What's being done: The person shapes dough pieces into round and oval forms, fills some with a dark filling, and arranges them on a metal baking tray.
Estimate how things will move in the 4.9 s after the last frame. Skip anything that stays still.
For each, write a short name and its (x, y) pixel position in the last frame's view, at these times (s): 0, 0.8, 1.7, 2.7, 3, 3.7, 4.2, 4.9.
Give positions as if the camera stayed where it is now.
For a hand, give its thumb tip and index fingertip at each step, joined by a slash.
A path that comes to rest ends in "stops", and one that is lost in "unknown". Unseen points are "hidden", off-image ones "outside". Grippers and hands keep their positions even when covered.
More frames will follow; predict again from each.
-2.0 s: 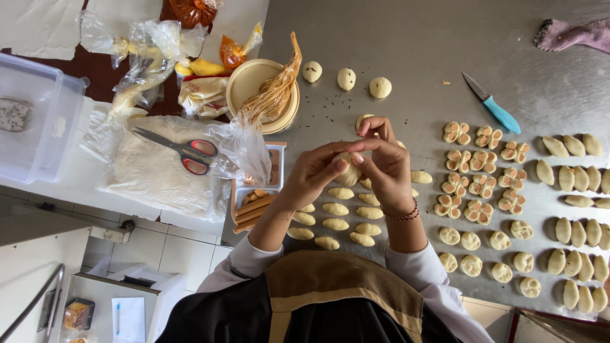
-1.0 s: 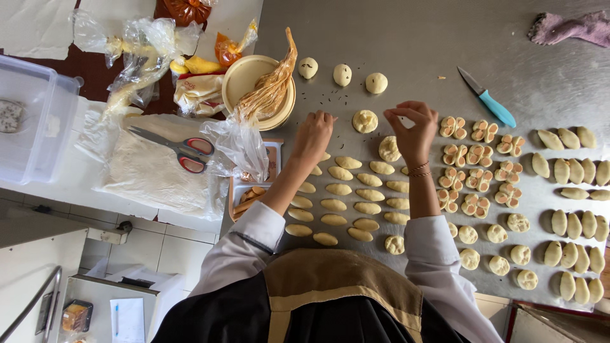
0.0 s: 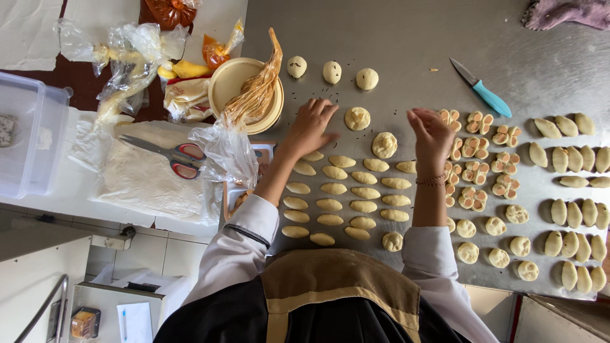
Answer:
round filled dough ball: (357, 118) (360, 116) (372, 106) (360, 125) (356, 130) (357, 139) (357, 144) (356, 152)
left hand: (336, 136)/(334, 108) (353, 110)/(354, 103) (360, 101)/(356, 95) (345, 118)/(354, 111) (346, 118)/(352, 117) (350, 131)/(352, 122) (362, 163)/(367, 143) (350, 150)/(356, 136)
right hand: (410, 113)/(411, 115) (373, 109)/(371, 110) (391, 102)/(390, 101) (359, 135)/(367, 116) (361, 137)/(365, 126) (360, 140)/(377, 120) (372, 148)/(384, 122) (356, 160)/(367, 150)

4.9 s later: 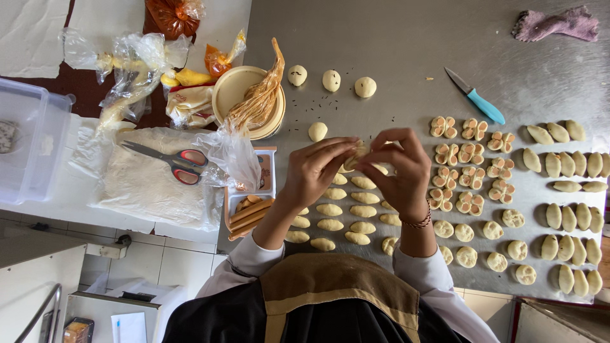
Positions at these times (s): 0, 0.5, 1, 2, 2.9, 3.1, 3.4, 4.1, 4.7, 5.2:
round filled dough ball: (355, 156) (348, 156) (346, 141) (344, 124) stops
round filled dough ball: (381, 154) (381, 154) (381, 154) hidden (382, 151) (384, 146) (392, 134) (384, 137) (364, 151) (358, 153)
left hand: (348, 155)/(354, 141) (348, 173)/(360, 160) (348, 162)/(356, 141) (335, 117)/(330, 98) (372, 150)/(368, 146) (372, 145)/(375, 137) (372, 128)/(373, 124) (376, 144)/(371, 142) (350, 140)/(354, 135) (341, 148)/(346, 139)
right hand: (354, 164)/(365, 154) (360, 168)/(363, 155) (346, 177)/(358, 153) (342, 135)/(345, 112) (394, 149)/(392, 148) (397, 142)/(391, 143) (412, 132)/(409, 131) (385, 150)/(390, 146) (372, 160)/(376, 154) (369, 171)/(380, 150)

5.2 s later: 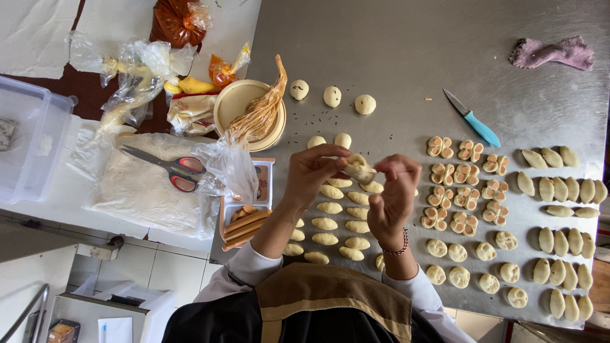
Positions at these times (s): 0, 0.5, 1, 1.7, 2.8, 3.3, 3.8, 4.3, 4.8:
round filled dough ball: (358, 169) (334, 169) (348, 193) (317, 184) hidden (334, 181) (365, 145) (357, 144) (357, 144)
left hand: (341, 162)/(346, 153) (318, 145)/(318, 137) (342, 186)/(356, 163) (287, 150)/(346, 150) (337, 206)/(347, 194) (308, 158)/(339, 143) (326, 150)/(317, 131) (359, 200)/(362, 183) outside
right hand: (368, 187)/(380, 168) (353, 198)/(350, 188) (348, 195)/(356, 170) (324, 186)/(327, 173) (325, 193)/(323, 183) (329, 192)/(338, 168) (359, 153)/(365, 134) (381, 206)/(394, 191) outside

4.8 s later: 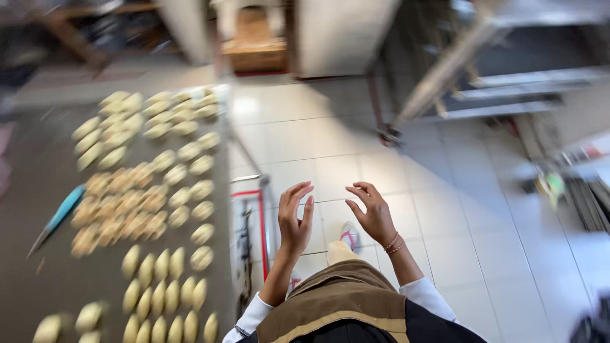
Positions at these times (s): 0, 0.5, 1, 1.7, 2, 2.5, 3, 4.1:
metal baking tray: (529, 52) (529, 52) (480, 158) (461, 217) (442, 327) outside outside outside
left hand: (311, 198)/(311, 189) (437, 199)/(438, 202) (419, 167)/(410, 175) (361, 257)/(363, 256) outside outside outside outside
right hand: (348, 203)/(349, 189) (485, 267)/(493, 258) (501, 291)/(507, 282) (521, 248)/(522, 250) (514, 321)/(498, 315) (456, 315)/(448, 299) (368, 323)/(360, 307) outside

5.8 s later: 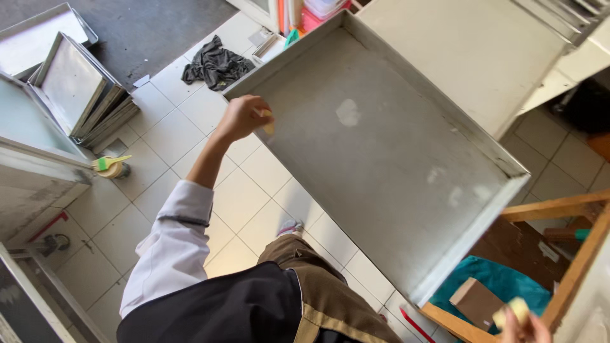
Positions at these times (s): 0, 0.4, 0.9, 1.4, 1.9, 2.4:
oval dough piece: (268, 123) (235, 107) hidden hidden hidden hidden
oval dough piece: (512, 313) (298, 123) hidden hidden hidden hidden
left hand: (270, 120)/(267, 112) (240, 105)/(242, 99) (258, 122)/(256, 106) (280, 113)/(278, 95) outside outside
right hand: (482, 280)/(503, 278) (296, 128)/(300, 116) (268, 100)/(273, 89) (410, 214)/(423, 200) outside outside

